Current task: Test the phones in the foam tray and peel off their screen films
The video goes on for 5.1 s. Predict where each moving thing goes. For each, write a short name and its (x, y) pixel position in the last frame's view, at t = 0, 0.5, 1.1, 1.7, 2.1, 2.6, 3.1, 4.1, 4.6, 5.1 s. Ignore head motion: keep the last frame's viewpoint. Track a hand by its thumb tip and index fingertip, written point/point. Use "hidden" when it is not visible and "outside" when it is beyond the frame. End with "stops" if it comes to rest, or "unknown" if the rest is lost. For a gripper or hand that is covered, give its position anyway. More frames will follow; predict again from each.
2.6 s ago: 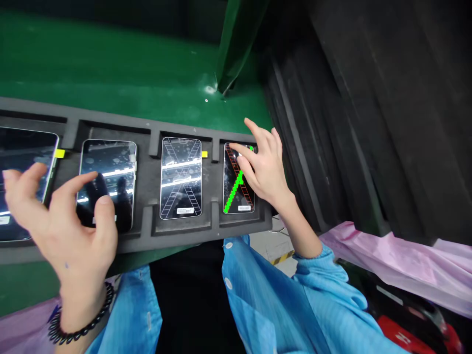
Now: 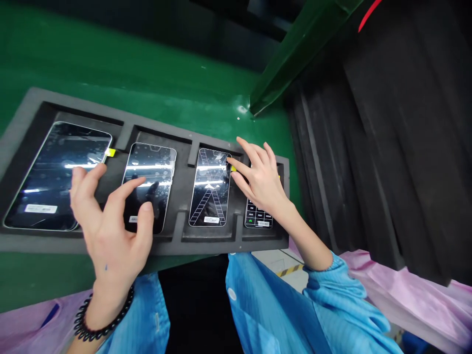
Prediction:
left hand: (152, 204)/(146, 178) (152, 205)/(147, 178) (151, 204)/(147, 177) (148, 204)/(142, 180) (148, 205)/(145, 181) (148, 205)/(142, 180) (154, 204)/(158, 175) (219, 184)/(235, 164) (180, 246)/(201, 214) (186, 253)/(201, 224)
right hand: (232, 171)/(227, 162) (219, 196)/(213, 187) (193, 249)/(191, 235) (204, 165)/(201, 155) (213, 194)/(208, 184) (224, 228)/(217, 217) (273, 220)/(255, 212) (286, 185)/(275, 178) (284, 229)/(271, 219) (267, 232)/(255, 225)

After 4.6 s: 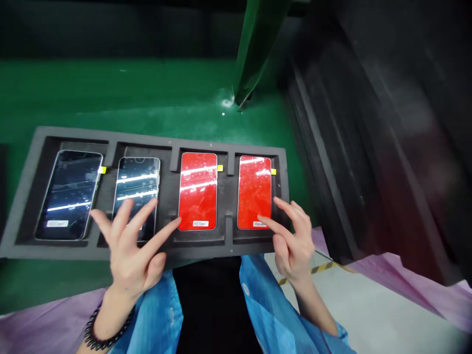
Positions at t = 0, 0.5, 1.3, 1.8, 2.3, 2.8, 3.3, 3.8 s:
left hand: (159, 253)/(176, 221) (177, 258)/(188, 229) (177, 265)/(189, 232) (178, 261)/(191, 225) (175, 267)/(189, 227) (174, 265)/(186, 225) (170, 238)/(179, 200) (177, 229)/(182, 199)
right hand: (279, 230)/(262, 219) (261, 234)/(247, 227) (260, 240)/(247, 227) (258, 235)/(246, 228) (261, 237)/(247, 223) (261, 238)/(249, 216) (279, 214)/(275, 193) (270, 201)/(272, 175)

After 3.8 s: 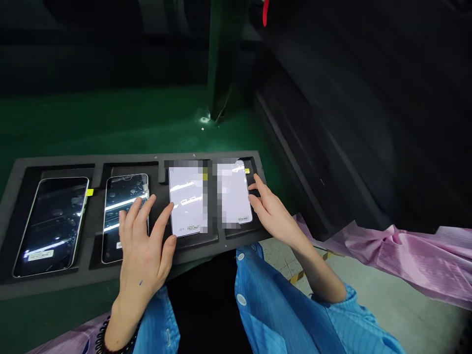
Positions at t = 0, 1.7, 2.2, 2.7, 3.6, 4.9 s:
smartphone with lit screen: (234, 194) hidden hidden (211, 247) (214, 260) (243, 199)
clear screen film with yellow tab: (234, 194) (213, 291) (214, 305) (209, 255) (190, 268) (243, 199)
right hand: (252, 195)/(251, 174) (231, 279)/(238, 292) outside/(237, 324) (223, 217)/(231, 237) (189, 196)/(201, 217) (333, 208)/(291, 211)

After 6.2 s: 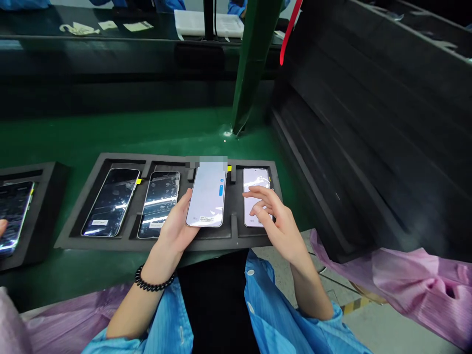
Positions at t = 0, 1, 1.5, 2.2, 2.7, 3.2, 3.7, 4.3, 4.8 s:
smartphone with lit screen: (207, 194) (223, 239) (224, 248) (219, 243) (219, 245) (221, 237) (231, 242) stops
clear screen film with yellow tab: (207, 194) (209, 233) (211, 272) (215, 259) (217, 261) (221, 245) (207, 240) (188, 238) (202, 243)
left hand: (193, 191)/(208, 183) (193, 229)/(238, 235) (183, 238)/(229, 246) (188, 234)/(240, 250) (188, 232)/(243, 255) (194, 226)/(243, 238) (210, 226)/(252, 238) (210, 225)/(254, 234) (208, 223)/(250, 227)

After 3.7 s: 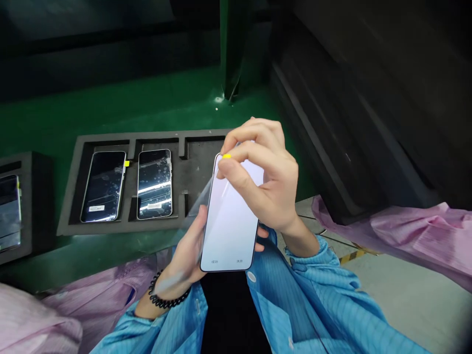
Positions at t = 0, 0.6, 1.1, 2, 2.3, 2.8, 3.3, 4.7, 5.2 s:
smartphone with lit screen: (232, 214) (234, 217) (232, 214) (233, 214) (227, 214) (199, 174) (204, 173) stops
clear screen film with yellow tab: (201, 214) (179, 214) (198, 218) (183, 234) (227, 211) (199, 174) (204, 173) stops
left hand: (206, 200)/(254, 209) (207, 200)/(255, 204) (205, 198)/(251, 198) (207, 200)/(252, 206) (202, 197)/(238, 195) (173, 165)/(184, 154) (192, 227)/(195, 204) (189, 227)/(198, 196) (189, 227)/(200, 196)
right hand: (224, 148)/(221, 175) (227, 146)/(227, 175) (221, 150)/(225, 175) (225, 149)/(220, 173) (281, 183)/(262, 202) (276, 195)/(264, 202) (265, 200)/(254, 197) (263, 201)/(252, 191) (264, 201)/(252, 191)

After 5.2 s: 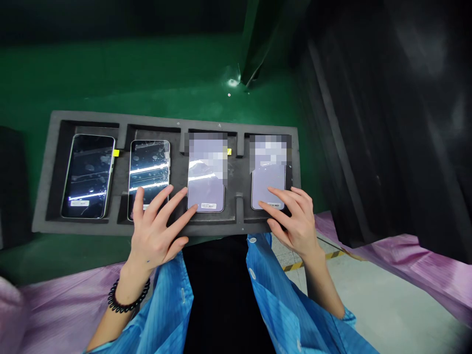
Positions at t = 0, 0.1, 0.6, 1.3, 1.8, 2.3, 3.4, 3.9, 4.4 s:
left hand: (186, 241)/(200, 206) (181, 243)/(193, 203) (187, 240)/(200, 205) (171, 236)/(192, 198) (204, 179)/(215, 154) (228, 200)/(233, 184) (226, 169)/(226, 156) (224, 175)/(227, 163) (227, 172)/(225, 161)
right hand: (271, 215)/(260, 203) (271, 216)/(265, 197) (271, 216)/(261, 200) (277, 217)/(267, 196) (274, 175)/(276, 150) (295, 187)/(286, 179) (290, 163)/(271, 157) (289, 166)/(272, 159) (290, 169)/(271, 162)

